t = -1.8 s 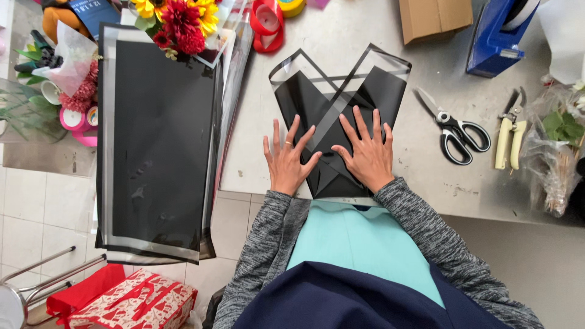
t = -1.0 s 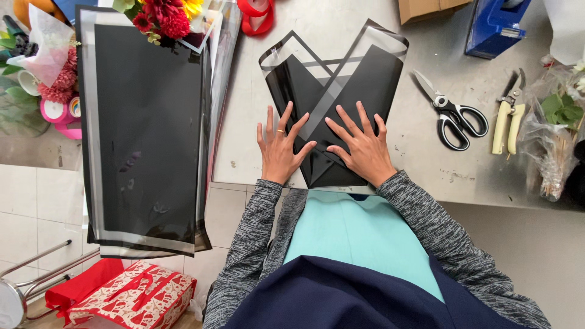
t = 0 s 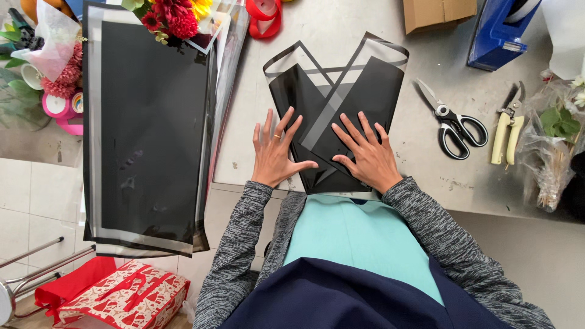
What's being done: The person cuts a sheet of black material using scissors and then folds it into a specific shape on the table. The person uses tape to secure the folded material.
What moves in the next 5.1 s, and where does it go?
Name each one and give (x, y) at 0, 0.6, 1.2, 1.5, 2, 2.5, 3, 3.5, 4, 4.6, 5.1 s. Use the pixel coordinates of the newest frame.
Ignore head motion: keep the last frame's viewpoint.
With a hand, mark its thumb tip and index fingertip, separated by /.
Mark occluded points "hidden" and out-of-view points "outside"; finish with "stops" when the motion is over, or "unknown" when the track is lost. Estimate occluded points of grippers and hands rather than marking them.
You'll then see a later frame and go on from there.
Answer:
left hand: (320, 167)/(302, 117) (320, 168)/(302, 118) (321, 165)/(310, 121) (320, 165)/(315, 126) (320, 166)/(315, 127) (322, 166)/(316, 126) (326, 157)/(315, 120) (327, 159)/(316, 122) (327, 158)/(320, 125) (327, 158)/(319, 123) (323, 146)/(314, 116)
right hand: (331, 158)/(331, 126) (331, 158)/(332, 125) (332, 161)/(333, 127) (334, 159)/(335, 125) (334, 135)/(344, 106) (336, 138)/(342, 108) (336, 139)/(341, 108) (337, 139)/(342, 109) (333, 130)/(343, 99) (327, 130)/(336, 96) (328, 129)/(336, 95)

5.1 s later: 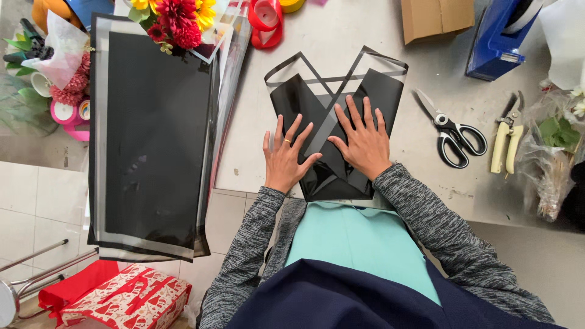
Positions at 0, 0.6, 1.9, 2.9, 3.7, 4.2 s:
left hand: (322, 154)/(313, 125) (323, 155)/(309, 123) (323, 166)/(307, 123) (326, 161)/(316, 123) (321, 171)/(312, 126) (321, 170)/(312, 126)
right hand: (327, 137)/(335, 105) (327, 138)/(334, 106) (327, 138)/(336, 103) (327, 129)/(339, 95) stops

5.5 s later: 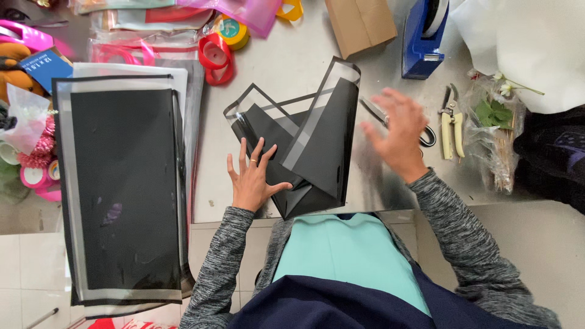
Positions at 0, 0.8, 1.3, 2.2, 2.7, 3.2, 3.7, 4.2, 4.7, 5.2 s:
black wrapping sheet with translucent border: (303, 146) (320, 149) (322, 149) (319, 150) (317, 149) (316, 149) (312, 148) stops
left hand: (291, 187)/(275, 147) (294, 187)/(275, 146) (293, 187)/(275, 146) (293, 187)/(275, 147) (292, 188)/(275, 147) (290, 188)/(274, 148) (291, 188)/(273, 148) (299, 178)/(272, 150) (300, 180)/(272, 149) (299, 183)/(273, 149)
right hand: (362, 124)/(372, 100) (456, 107)/(466, 88) (440, 51)/(435, 51) (430, 63)/(433, 74) (429, 89)/(434, 89) (322, 155)/(329, 113) (318, 153)/(323, 126) (318, 152)/(322, 128) (333, 150)/(343, 126) (334, 159)/(343, 142)

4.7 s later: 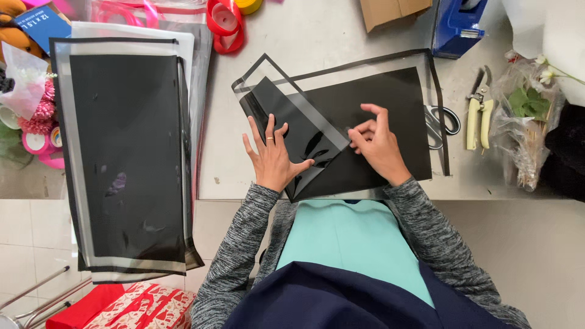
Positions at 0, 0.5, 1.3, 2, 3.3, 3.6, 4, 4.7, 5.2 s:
black wrapping sheet with translucent border: (325, 128) (325, 128) (323, 127) (326, 129) (325, 129) (312, 126) stops
left hand: (312, 162)/(285, 127) (311, 165)/(286, 127) (311, 165)/(285, 128) (312, 163)/(285, 127) (315, 164)/(287, 127) (311, 162)/(286, 127) (307, 149)/(301, 131) (297, 148)/(278, 122) (298, 147)/(277, 121)
right hand: (352, 132)/(364, 106) (350, 142)/(362, 124) (347, 142)/(364, 132) (348, 141)/(368, 141) (341, 150)/(350, 157) (308, 149)/(322, 152) (311, 151)/(314, 145) (316, 145)/(315, 125) (312, 141)/(314, 124)

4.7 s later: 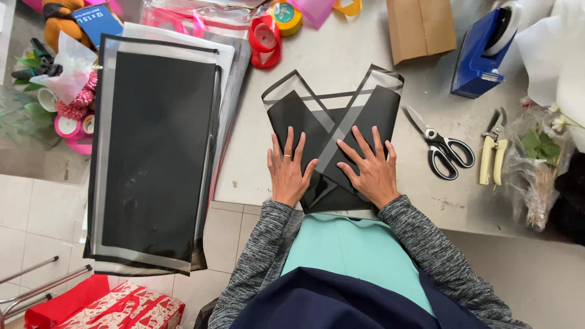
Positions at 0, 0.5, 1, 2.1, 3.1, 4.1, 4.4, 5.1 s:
left hand: (318, 160)/(304, 134) (319, 160)/(302, 133) (316, 158)/(300, 133) (316, 158)/(303, 133) (311, 160)/(303, 135) (317, 161)/(311, 142) stops
right hand: (338, 160)/(338, 141) (334, 155)/(337, 140) (332, 162)/(333, 139) (331, 157)/(334, 137) (329, 167)/(333, 136) (340, 126)/(346, 100) stops

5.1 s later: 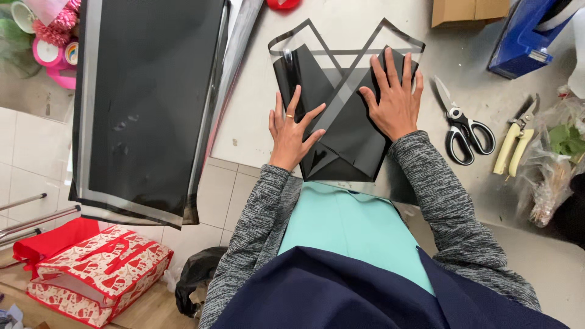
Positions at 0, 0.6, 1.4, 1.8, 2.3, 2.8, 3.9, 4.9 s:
right hand: (362, 88)/(373, 56) (361, 89)/(372, 56) (359, 87)/(375, 54) (358, 87)/(374, 53) (356, 86)/(372, 52) (355, 86)/(371, 51) (339, 139)/(342, 110) (340, 137)/(343, 108)

